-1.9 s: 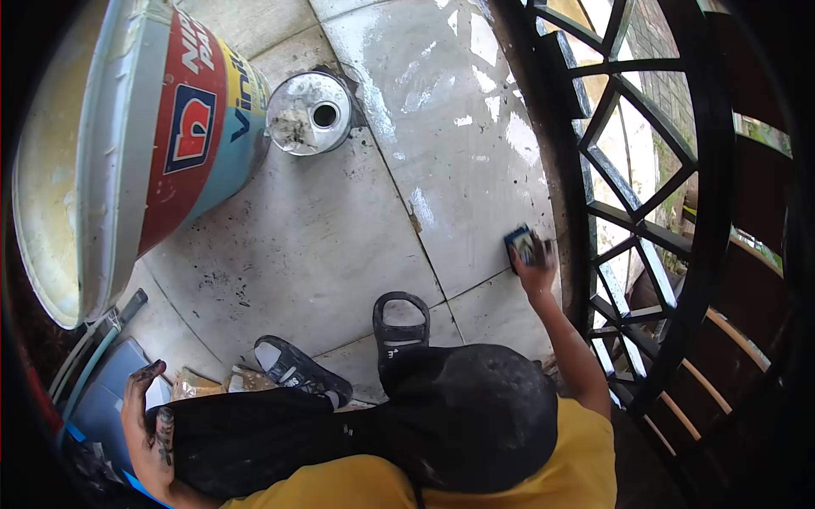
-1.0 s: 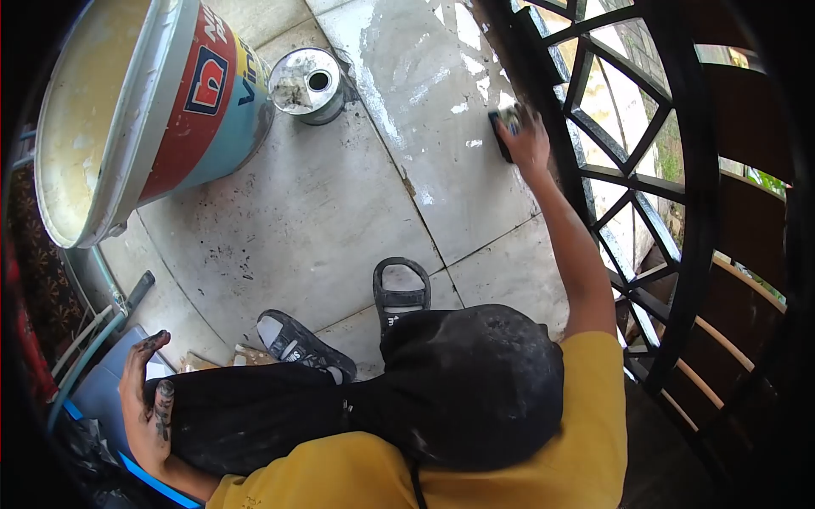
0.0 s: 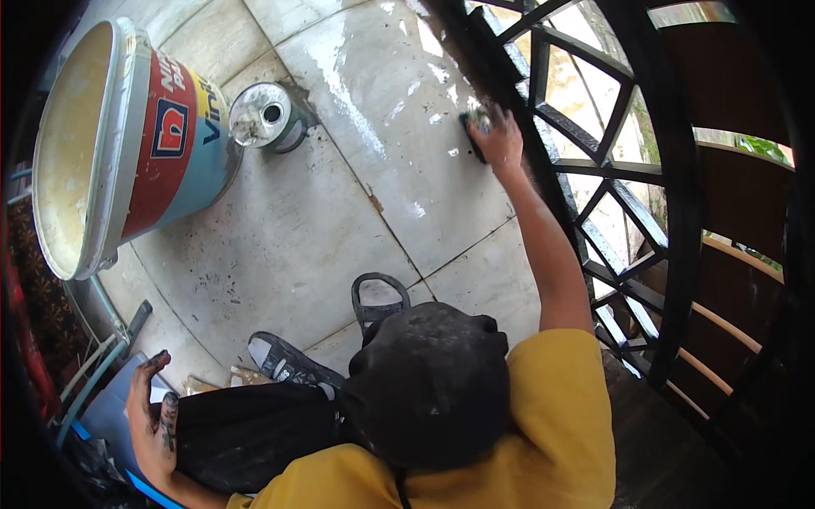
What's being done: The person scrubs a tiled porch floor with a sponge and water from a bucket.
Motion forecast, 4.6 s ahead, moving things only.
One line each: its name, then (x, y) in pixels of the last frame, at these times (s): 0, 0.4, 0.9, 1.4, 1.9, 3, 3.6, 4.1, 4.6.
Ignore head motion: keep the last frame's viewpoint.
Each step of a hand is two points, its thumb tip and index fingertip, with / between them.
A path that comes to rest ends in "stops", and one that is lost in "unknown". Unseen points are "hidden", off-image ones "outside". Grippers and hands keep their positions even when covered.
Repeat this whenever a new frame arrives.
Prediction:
scrub brush with blue bristles: (479, 131) (520, 266) (521, 235) (508, 182) (518, 216) (517, 243) (501, 231) (483, 286) (503, 231)
left hand: (175, 396)/(157, 363) (176, 396)/(160, 360) (182, 416)/(160, 374) (188, 426)/(166, 384) (188, 445)/(163, 396) (177, 422)/(154, 376) (185, 416)/(162, 373) (179, 434)/(159, 389) (173, 417)/(155, 375)
right hand: (471, 125)/(492, 106) (512, 261)/(527, 243) (512, 222)/(530, 202) (504, 181)/(521, 162) (510, 207)/(527, 191) (511, 236)/(522, 220) (491, 224)/(507, 203) (476, 285)/(489, 266) (483, 244)/(499, 221)

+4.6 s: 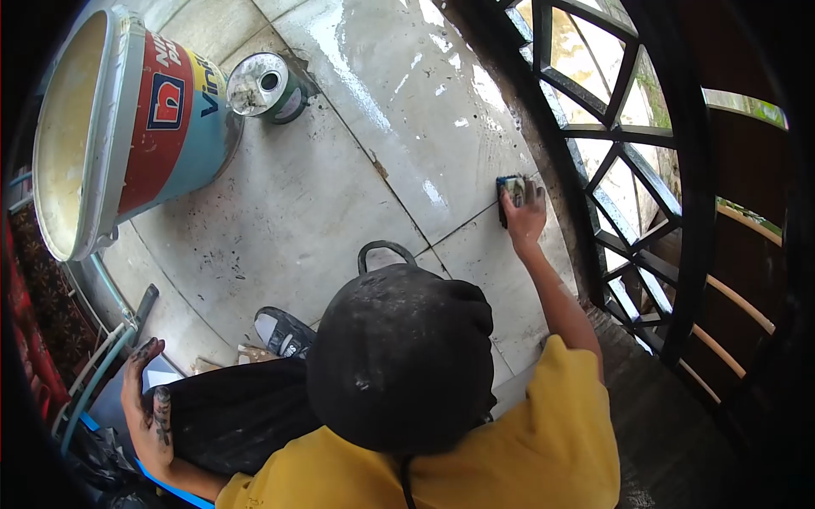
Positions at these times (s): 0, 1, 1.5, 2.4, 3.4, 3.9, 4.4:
scrub brush with blue bristles: (512, 196) (484, 238) (481, 233) (468, 244) (464, 203) (509, 151) (507, 152)
right hand: (492, 209)/(508, 186) (488, 233)/(504, 210) (481, 229)/(499, 206) (471, 239)/(488, 216) (468, 194)/(488, 179) (489, 144)/(512, 136) (505, 140)/(526, 122)

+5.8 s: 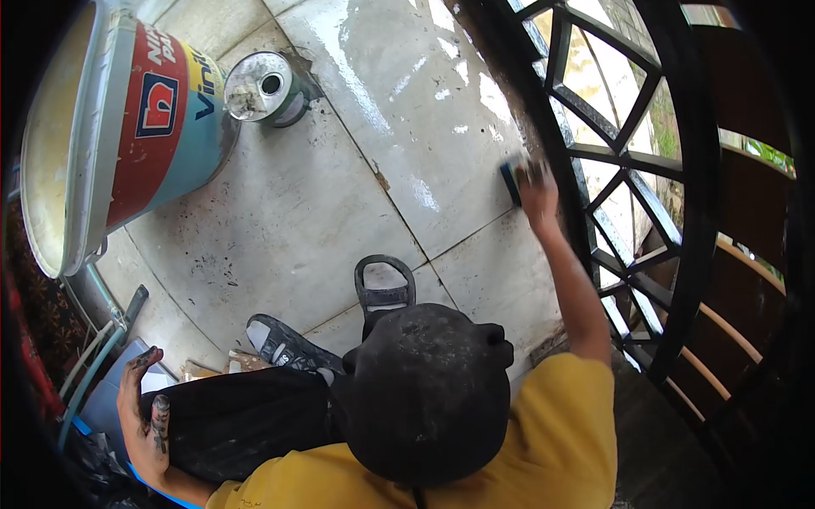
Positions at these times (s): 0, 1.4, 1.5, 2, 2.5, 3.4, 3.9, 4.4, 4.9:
scrub brush with blue bristles: (517, 179) (531, 176) (528, 166) (528, 184) (487, 195) (475, 89) (461, 36) (473, 52) (465, 70)
left hand: (165, 402)/(152, 364) (175, 425)/(152, 377) (182, 427)/(159, 377) (267, 453)/(294, 394) (362, 143)/(371, 114) (350, 153)/(354, 127) stops
right hand: (518, 165)/(528, 156) (530, 150)/(545, 136) (529, 140)/(543, 126) (530, 169)/(545, 161) (486, 205)/(484, 165) (466, 91)/(484, 65) (458, 40)/(479, 26) (466, 54)/(488, 39) (458, 65)/(479, 49)

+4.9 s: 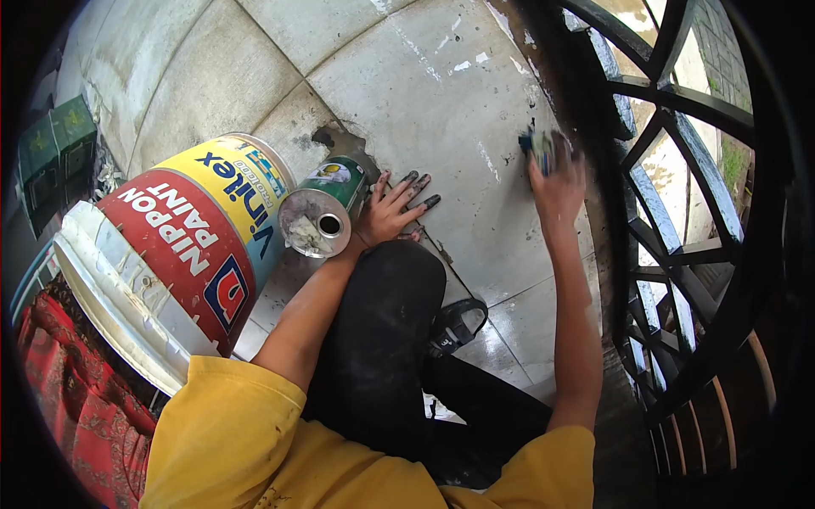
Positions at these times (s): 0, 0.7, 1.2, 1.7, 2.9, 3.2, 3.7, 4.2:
scrub brush with blue bristles: (539, 154) (545, 158) (541, 147) (534, 102) (544, 167) (549, 136) (547, 171) (528, 101)
right hand: (532, 147)/(557, 126) (532, 146)/(557, 122) (531, 138)/(557, 113) (527, 106)/(553, 83) (536, 152)/(567, 131) (533, 137)/(566, 118) (539, 167)/(568, 148) (519, 102)/(551, 85)

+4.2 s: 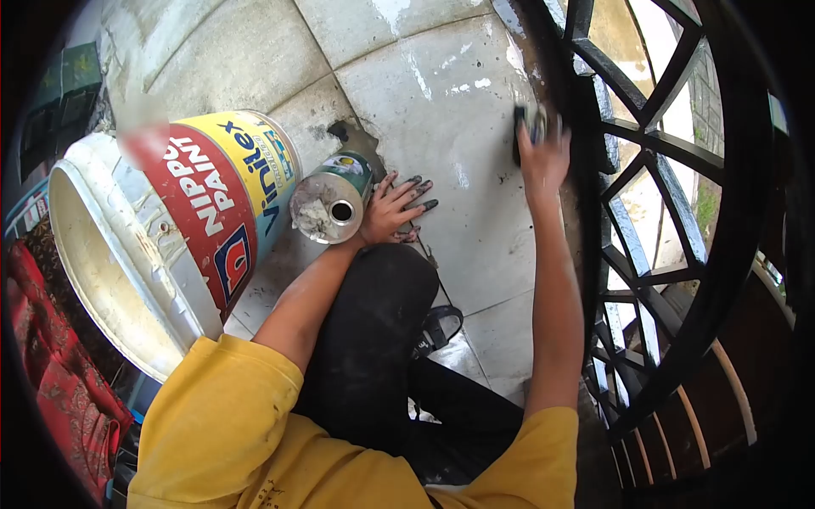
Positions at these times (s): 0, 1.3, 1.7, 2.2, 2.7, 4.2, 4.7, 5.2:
scrub brush with blue bristles: (531, 130) (477, 145) (474, 108) (476, 111) (481, 156) (466, 191) (517, 168) (516, 203)
right hand: (523, 130)/(553, 119) (469, 131)/(494, 109) (463, 103)/(493, 83) (461, 96)/(492, 78) (470, 142)/(500, 123) (461, 194)/(476, 169) (507, 165)/(539, 152) (512, 187)/(542, 179)

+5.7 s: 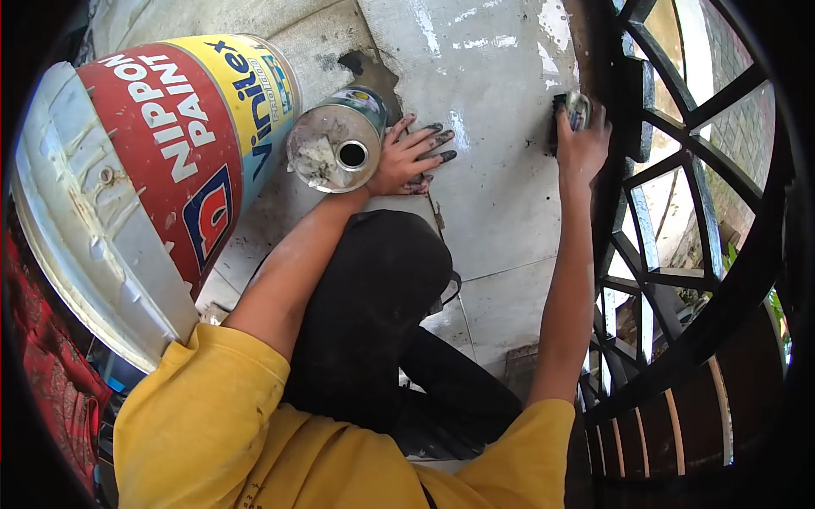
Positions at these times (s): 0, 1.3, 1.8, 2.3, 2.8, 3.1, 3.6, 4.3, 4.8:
scrub brush with blue bristles: (572, 117) (577, 89) (566, 127) (547, 308) (576, 381) (534, 278) (606, 194) (573, 100) (602, 122)
right hand: (563, 117)/(596, 112) (565, 89)/(598, 81) (560, 124)/(593, 118) (545, 304)/(567, 294) (578, 388)/(587, 383) (534, 278)/(537, 274) (598, 180)/(604, 200) (558, 96)/(576, 114) (582, 108)/(596, 135)

